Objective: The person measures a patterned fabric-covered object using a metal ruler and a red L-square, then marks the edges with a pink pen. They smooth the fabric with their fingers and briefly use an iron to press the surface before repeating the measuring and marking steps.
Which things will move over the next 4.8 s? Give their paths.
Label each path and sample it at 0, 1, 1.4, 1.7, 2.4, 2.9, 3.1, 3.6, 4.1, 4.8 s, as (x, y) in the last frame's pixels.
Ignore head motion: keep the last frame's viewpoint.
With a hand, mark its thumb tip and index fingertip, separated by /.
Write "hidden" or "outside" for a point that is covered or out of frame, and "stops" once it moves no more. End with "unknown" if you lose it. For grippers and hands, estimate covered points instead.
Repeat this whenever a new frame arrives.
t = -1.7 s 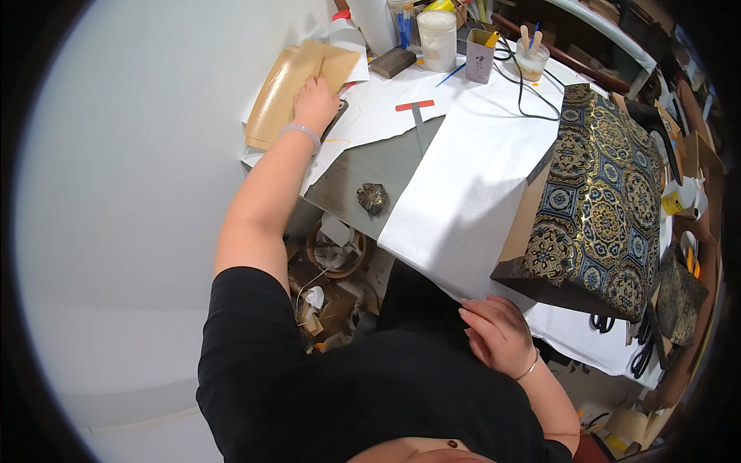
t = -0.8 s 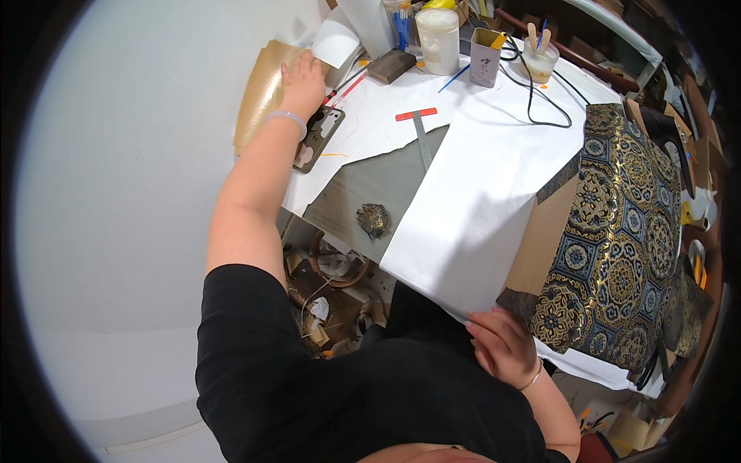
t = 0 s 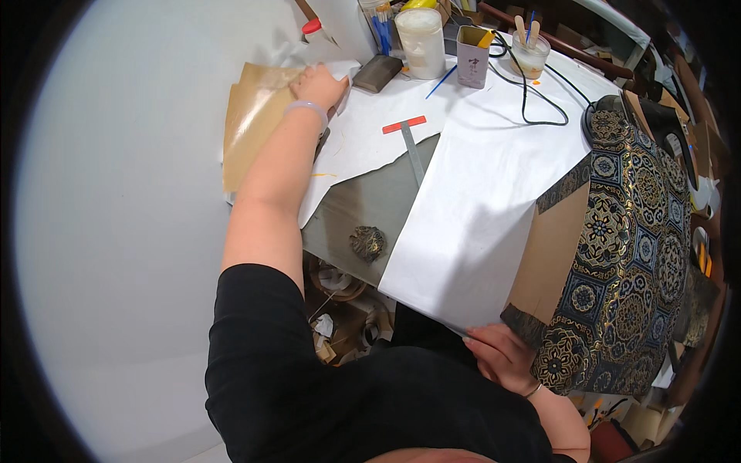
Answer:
stack of glossy brown paper sheets: (257, 122) (257, 122) (257, 122) (252, 149) (245, 148) stops
white rectangular paper strip: (340, 72) (260, 56) (261, 128) (256, 141) (262, 176) stops
bunch of curled glossy white paper: (303, 54) (303, 54) (303, 54) (303, 54) (314, 57) (294, 57) (292, 58) (310, 64) (320, 62) (308, 63)
left hand: (351, 77)/(323, 68) (252, 46)/(228, 40) (259, 129)/(261, 95) (300, 138)/(277, 123) (333, 80)/(311, 69) (285, 77)/(280, 56) (277, 82)/(275, 56) (306, 108)/(307, 99) (320, 62)/(312, 59) (241, 228)/(248, 238)
right hand: (478, 354)/(466, 340) (473, 352)/(457, 339) (470, 352)/(454, 343) (476, 354)/(459, 344) (469, 358)/(453, 344) (467, 348)/(455, 333) (468, 347)/(454, 334) (466, 351)/(453, 335) (471, 354)/(457, 340) (472, 364)/(457, 357)

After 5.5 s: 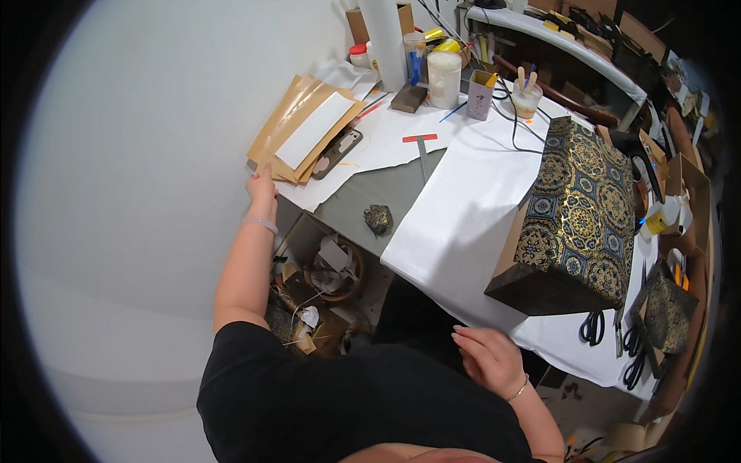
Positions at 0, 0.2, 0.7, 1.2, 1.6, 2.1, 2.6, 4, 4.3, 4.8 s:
metal T-square ruler with red head: (423, 154) (423, 154) (423, 154) (418, 151) (430, 62) (600, 221) hidden (582, 264) (589, 272) (591, 272)
left hand: (267, 161)/(269, 172) (273, 164)/(268, 172) (425, 151)/(406, 146) (414, 138)/(406, 129) (388, 45)/(390, 40) (552, 173)/(540, 142) (693, 180)/(676, 123) (522, 279)/(546, 229) (513, 285)/(539, 231) (500, 284)/(533, 232)
right hand: (464, 349)/(457, 337) (454, 350)/(445, 337) (443, 359)/(430, 343) (509, 364)/(502, 352) (569, 357)/(574, 352) (661, 343)/(678, 324) (604, 301)/(635, 247) (641, 310)/(654, 302) (636, 313)/(652, 307) (633, 319)/(651, 312)

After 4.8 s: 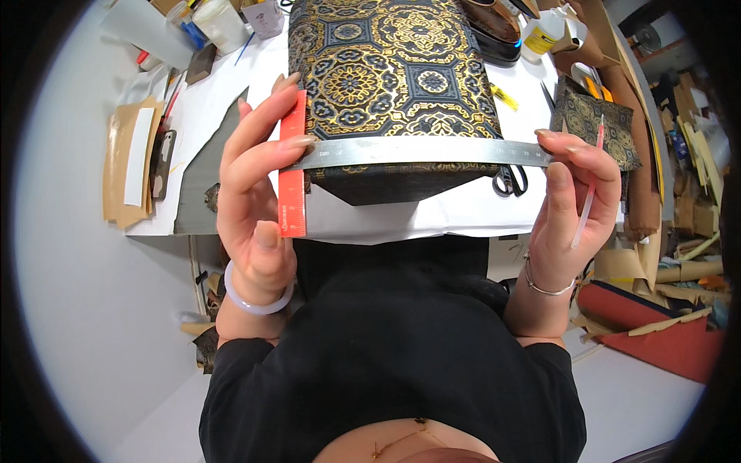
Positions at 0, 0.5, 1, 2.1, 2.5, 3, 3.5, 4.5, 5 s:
metal T-square ruler with red head: (399, 149) (401, 148) (401, 150) (404, 150) (407, 151) (405, 149) (405, 150) (410, 149) (416, 146)
pink pen with clear barrel: (592, 188) (592, 185) (593, 184) (591, 186) (590, 187) (591, 187) (591, 182) (590, 187) (665, 177)
left hand: (259, 248)/(299, 138) (275, 231)/(321, 138) (275, 244)/(320, 143) (384, 200)/(329, 140) (382, 187)/(328, 141) unknown

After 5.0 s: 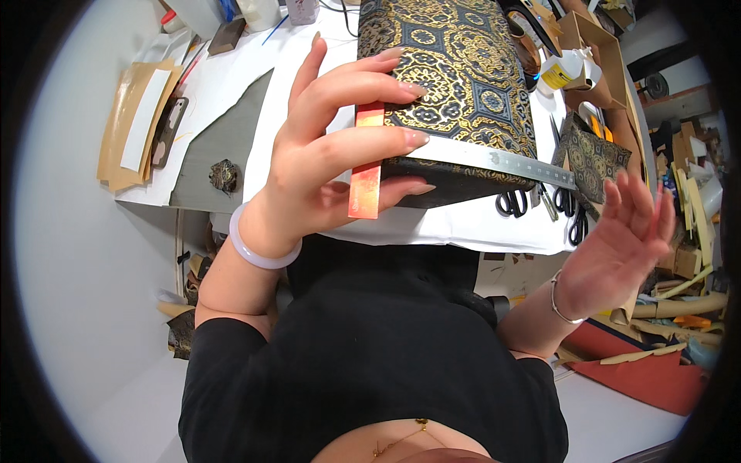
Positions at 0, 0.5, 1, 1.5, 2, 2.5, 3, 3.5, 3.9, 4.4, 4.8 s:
metal T-square ruler with red head: (463, 154) (458, 146) (457, 137) (455, 137) (454, 140) (462, 151) (462, 165) (464, 170) (463, 170) stops
pink pen with clear barrel: (658, 212) (552, 209) (512, 173) (492, 192) (492, 210) (539, 226) (422, 273) (431, 266) (434, 270) (439, 282) (439, 283)
left hand: (416, 185)/(416, 138) (415, 181)/(423, 134) (407, 156)/(424, 130) (402, 162)/(417, 136) (399, 166)/(417, 140) (417, 191)/(421, 138) (416, 200)/(416, 152) (418, 204)/(414, 163) (420, 205)/(415, 160) (423, 203)/(417, 156) unknown
right hand: (669, 267)/(669, 188) (541, 210)/(539, 175) (448, 164)/(475, 140) (424, 174)/(447, 160) (418, 180)/(446, 160) (468, 200)/(501, 189) (365, 248)/(400, 228) (363, 273)/(406, 237) (364, 282)/(409, 250) (364, 297)/(415, 273) (363, 300)/(412, 281)

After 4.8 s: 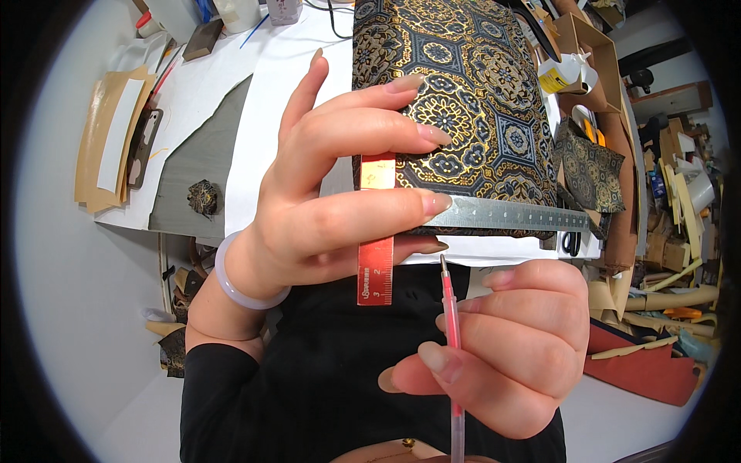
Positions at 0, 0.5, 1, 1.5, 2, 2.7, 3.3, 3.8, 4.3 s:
pink pen with clear barrel: (455, 353) (453, 347) (520, 300) (535, 272) (567, 276) (616, 274) (620, 276) (595, 289) (501, 317)
right hand: (373, 365)/(431, 363) (368, 365)/(433, 354) (458, 369)/(490, 269) (522, 330)/(522, 233) (549, 296)/(551, 233) (597, 269)/(596, 234) (604, 269)/(602, 238) (548, 277)/(563, 235) (403, 295)/(446, 245)

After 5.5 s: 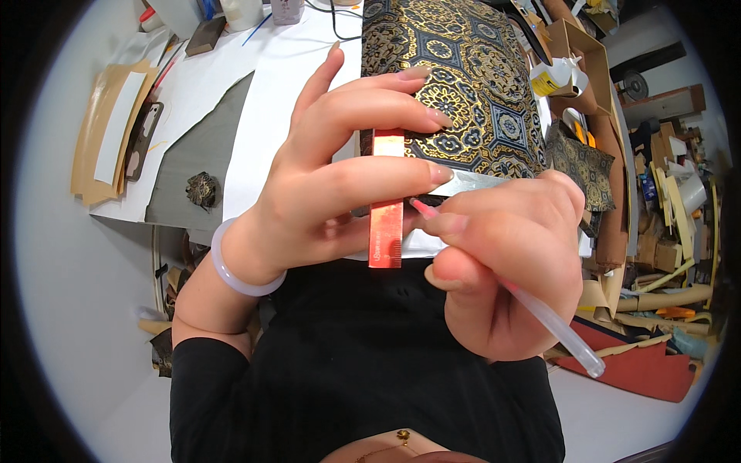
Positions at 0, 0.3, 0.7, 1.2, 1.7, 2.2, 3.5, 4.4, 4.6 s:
metal T-square ruler with red head: (469, 183) (472, 185) (470, 187) (197, 65) (271, 148) (273, 158) hidden hidden hidden
pink pen with clear barrel: (500, 275) (553, 260) (623, 261) (628, 259) hidden hidden hidden hidden hidden
left hand: (427, 215)/(430, 174) (425, 221)/(429, 173) (425, 230)/(418, 159) (156, 183)/(160, 129) (260, 191)/(266, 169) (273, 202)/(273, 169) (417, 214)/(441, 163) (383, 210)/(394, 155) (402, 201)/(428, 147)
right hand: (418, 254)/(441, 221) (490, 254)/(517, 219) (633, 254)/(616, 235) (628, 265)/(618, 240) (469, 204)/(469, 189) (461, 199)/(460, 174) (470, 212)/(493, 176) (467, 205)/(492, 167) (466, 205)/(493, 169)

